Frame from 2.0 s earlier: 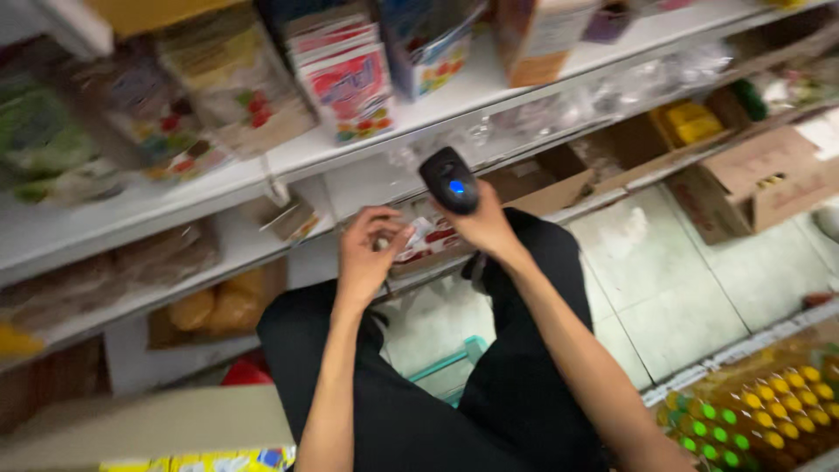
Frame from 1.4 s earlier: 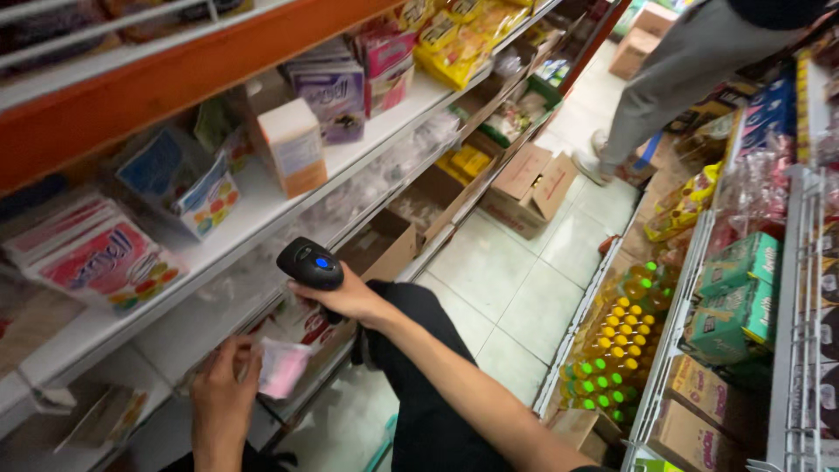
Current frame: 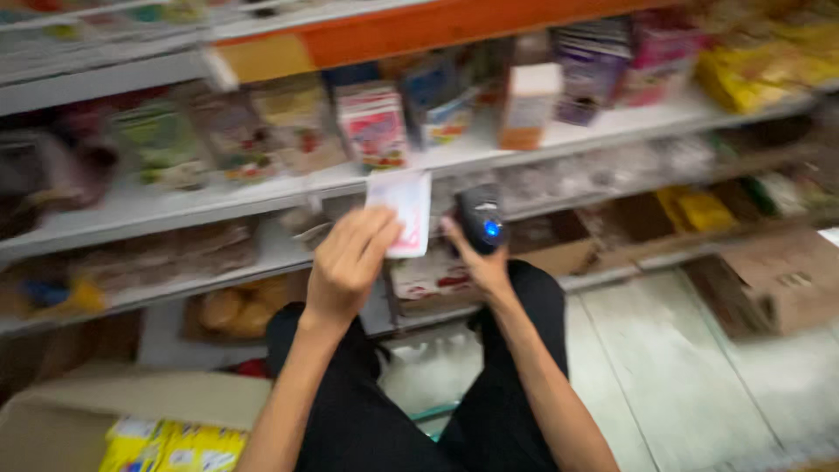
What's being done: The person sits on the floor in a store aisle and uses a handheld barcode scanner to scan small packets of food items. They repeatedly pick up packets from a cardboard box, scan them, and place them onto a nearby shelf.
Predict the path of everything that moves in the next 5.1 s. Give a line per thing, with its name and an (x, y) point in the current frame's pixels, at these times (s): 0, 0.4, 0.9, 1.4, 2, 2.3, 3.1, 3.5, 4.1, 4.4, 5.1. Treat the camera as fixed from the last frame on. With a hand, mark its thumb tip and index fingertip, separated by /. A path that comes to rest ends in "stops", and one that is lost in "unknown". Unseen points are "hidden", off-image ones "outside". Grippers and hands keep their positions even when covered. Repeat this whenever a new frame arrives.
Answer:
black handheld barcode scanner: (481, 219) (430, 197) (431, 208) (431, 207) (433, 209) (434, 210) (434, 209) (436, 211) (444, 252) outside outside
pink jelly powder packet: (400, 212) (377, 101) (388, 117) (386, 115) (385, 129) (380, 116) (384, 119) hidden hidden hidden hidden
left hand: (384, 243)/(394, 223) (349, 133)/(375, 87) (367, 127)/(392, 108) (357, 138)/(389, 113) (372, 149)/(389, 95) (381, 147)/(386, 63) (400, 143)/(383, 66) (412, 128)/(380, 59) (345, 417)/(326, 383) (231, 457)/(211, 455) (294, 434)/(281, 423)
right hand: (445, 223)/(456, 216) (436, 210)/(434, 179) (435, 215)/(433, 188) (438, 220)/(435, 194) (435, 216)/(436, 197) (437, 220)/(437, 198) (436, 213)/(435, 193) (439, 212)/(438, 194) (407, 271)/(399, 242) outside outside

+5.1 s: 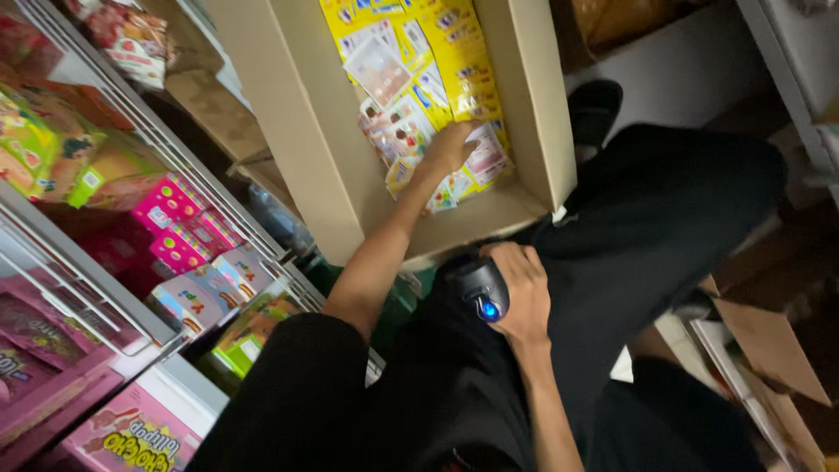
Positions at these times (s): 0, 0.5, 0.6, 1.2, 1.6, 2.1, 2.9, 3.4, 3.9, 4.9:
black handheld barcode scanner: (480, 288) (475, 285) (477, 285) (667, 318) outside outside outside outside outside outside
pink jelly powder packet: (485, 155) (465, 136) (465, 139) (737, 311) outside outside outside outside outside outside
left hand: (476, 140)/(480, 118) (443, 127)/(460, 105) (444, 126)/(459, 108) (593, 196)/(593, 195) (790, 310)/(780, 312) outside outside outside outside outside
right hand: (471, 276)/(483, 258) (474, 272)/(486, 256) (475, 274)/(489, 256) (627, 293)/(621, 276) (803, 392)/(821, 380) outside outside outside outside outside

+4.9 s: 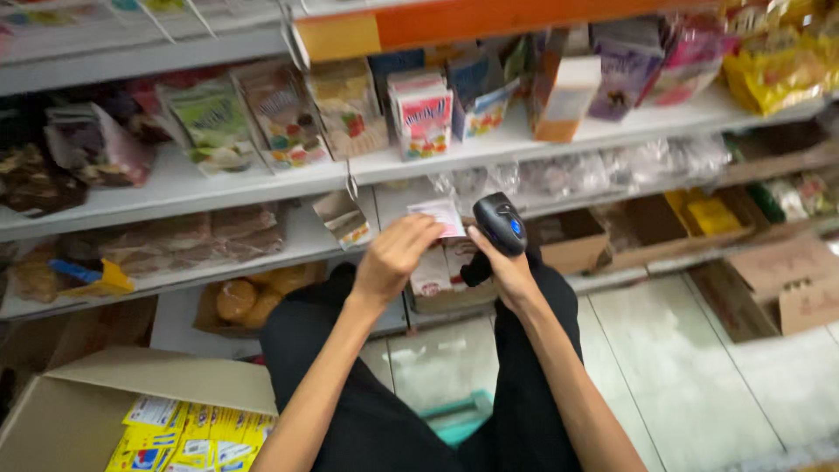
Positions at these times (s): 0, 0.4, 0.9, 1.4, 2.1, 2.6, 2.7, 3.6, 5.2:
black handheld barcode scanner: (501, 223) (476, 176) (472, 182) (469, 184) (470, 177) (471, 180) (470, 180) (468, 217) (459, 202)
pink jelly powder packet: (437, 218) (430, 99) (441, 107) (438, 116) (435, 117) (423, 116) (422, 115) hidden hidden
left hand: (425, 246)/(435, 226) (420, 129)/(435, 100) (416, 108)/(449, 70) (422, 112)/(458, 82) (427, 120)/(439, 95) (444, 150)/(440, 123) (444, 153)/(438, 126) (466, 134)/(451, 116) (420, 181)/(397, 123)
right hand: (474, 236)/(477, 224) (471, 184)/(476, 146) (477, 193)/(473, 156) (474, 198)/(470, 161) (474, 189)/(474, 156) (475, 194)/(470, 157) (473, 193)/(469, 158) (462, 216)/(469, 187) (447, 199)/(457, 181)

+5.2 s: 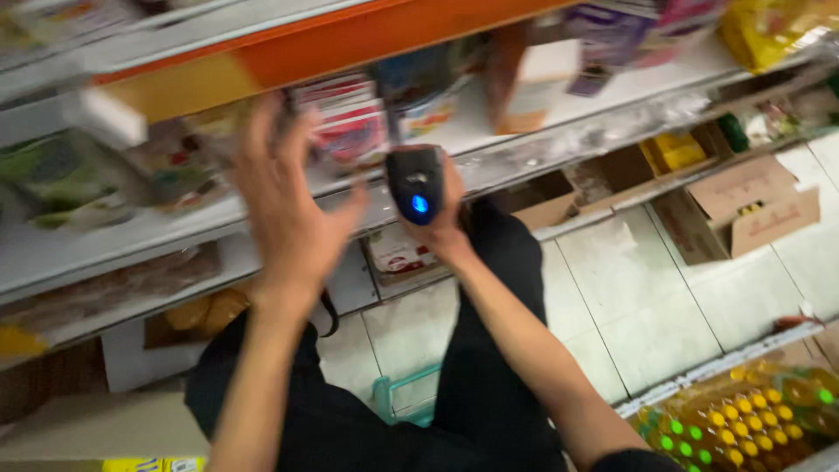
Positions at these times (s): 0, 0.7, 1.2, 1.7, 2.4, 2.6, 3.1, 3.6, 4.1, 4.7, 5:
black handheld barcode scanner: (416, 184) (460, 204) (369, 211) (250, 443) (255, 370) (267, 369) (260, 385) (295, 411) (273, 400) (258, 417) (260, 422)
small display box of pink Nutrijell packets: (345, 122) (343, 271) (197, 433) (176, 431) (29, 268) outside (6, 175) stops
left hand: (357, 181)/(307, 116) (370, 279)/(313, 249) (261, 416)/(151, 448) (238, 461)/(105, 423) (62, 310)/outside (13, 256)/outside (20, 234)/outside (218, 407)/(202, 408) outside (280, 461)/(264, 449) (290, 465)/(283, 452)
right hand: (400, 178)/(412, 156) (414, 212)/(415, 195) (372, 225)/(368, 207) outside/(189, 450) (224, 391)/(196, 339) (239, 395)/(218, 361) (231, 416)/(215, 390) (265, 450)/(269, 451) (261, 426)/(270, 441) (249, 444)/(258, 457) (249, 448)/(258, 461)

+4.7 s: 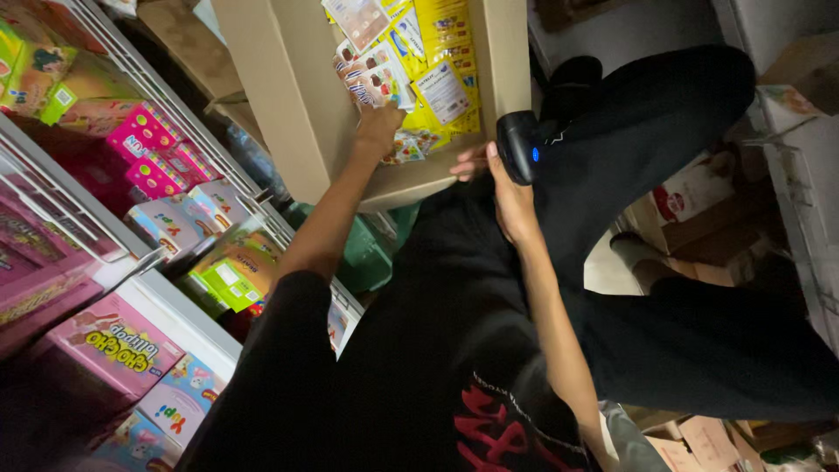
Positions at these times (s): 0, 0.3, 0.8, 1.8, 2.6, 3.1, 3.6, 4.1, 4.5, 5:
black handheld barcode scanner: (519, 147) (517, 152) (523, 156) (696, 205) (782, 222) (665, 220) (692, 252) (695, 269) (759, 341) outside
small empty display carton: (794, 89) (794, 89) (794, 89) (794, 89) (794, 89) (794, 89) (794, 89) (794, 89) outside outside
bunch of fruit-print packets: (412, 140) (417, 139) (408, 93) (515, 177) stops
left hand: (393, 135)/(401, 115) (399, 151)/(408, 140) (393, 107)/(396, 62) (590, 66)/(597, 38) (667, 206)/(719, 169) (652, 196)/(691, 168) (662, 192)/(697, 167) (742, 206)/(783, 184) (796, 156)/outside outside
right hand: (490, 147)/(469, 156) (489, 150)/(467, 159) (497, 153)/(474, 160) (676, 187)/(632, 180) (750, 205)/(713, 198) (650, 221)/(639, 199) (684, 242)/(646, 234) (697, 254)/(644, 241) (765, 326)/(712, 284) outside/(799, 338)

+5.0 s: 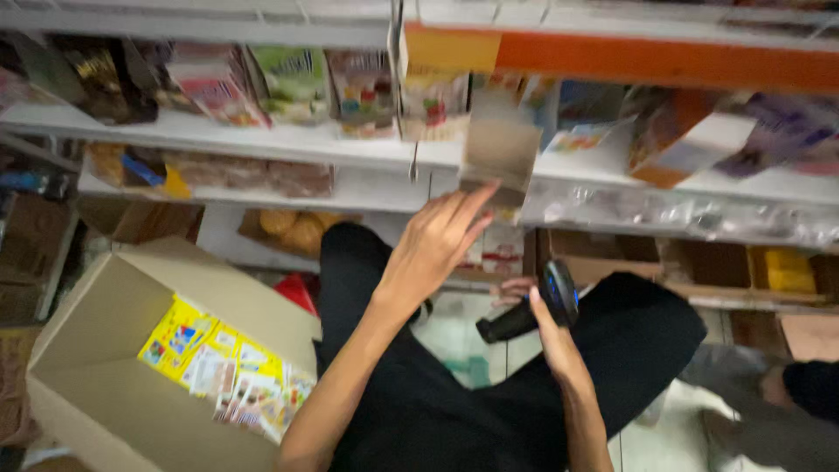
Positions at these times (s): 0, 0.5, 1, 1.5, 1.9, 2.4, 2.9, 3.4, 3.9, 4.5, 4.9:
black handheld barcode scanner: (557, 294) (540, 274) (416, 391) (362, 464) (417, 430) (420, 441) (416, 399) (468, 308) (504, 201) (498, 237) (529, 220)
small empty display carton: (498, 164) (502, 130) stops
bunch of fruit-print packets: (291, 404) (291, 404) (291, 404) (308, 385) (315, 384) (276, 414) (276, 414) (276, 414) hidden hidden hidden
yellow jelly powder packet: hidden hidden hidden hidden hidden (265, 375) (302, 362) (398, 322) (448, 191) (463, 220) (462, 232)
left hand: (485, 227)/(490, 183) (478, 206)/(483, 173) (251, 381)/(232, 364) (311, 368)/(312, 362) (301, 373)/(299, 347) (258, 389)/(253, 362) (298, 403)/(302, 397) (392, 380)/(385, 362) (464, 230)/(439, 168) (471, 247)/(470, 197) (451, 230)/(446, 191)
right hand: (533, 289)/(508, 287) (516, 281)/(492, 276) (382, 434)/(392, 413) outside/(334, 449) (427, 443)/(393, 415) (427, 457)/(395, 425) (407, 421)/(382, 378) (432, 331)/(437, 316) (477, 225)/(495, 210) (492, 256)/(491, 217) (496, 241)/(507, 219)

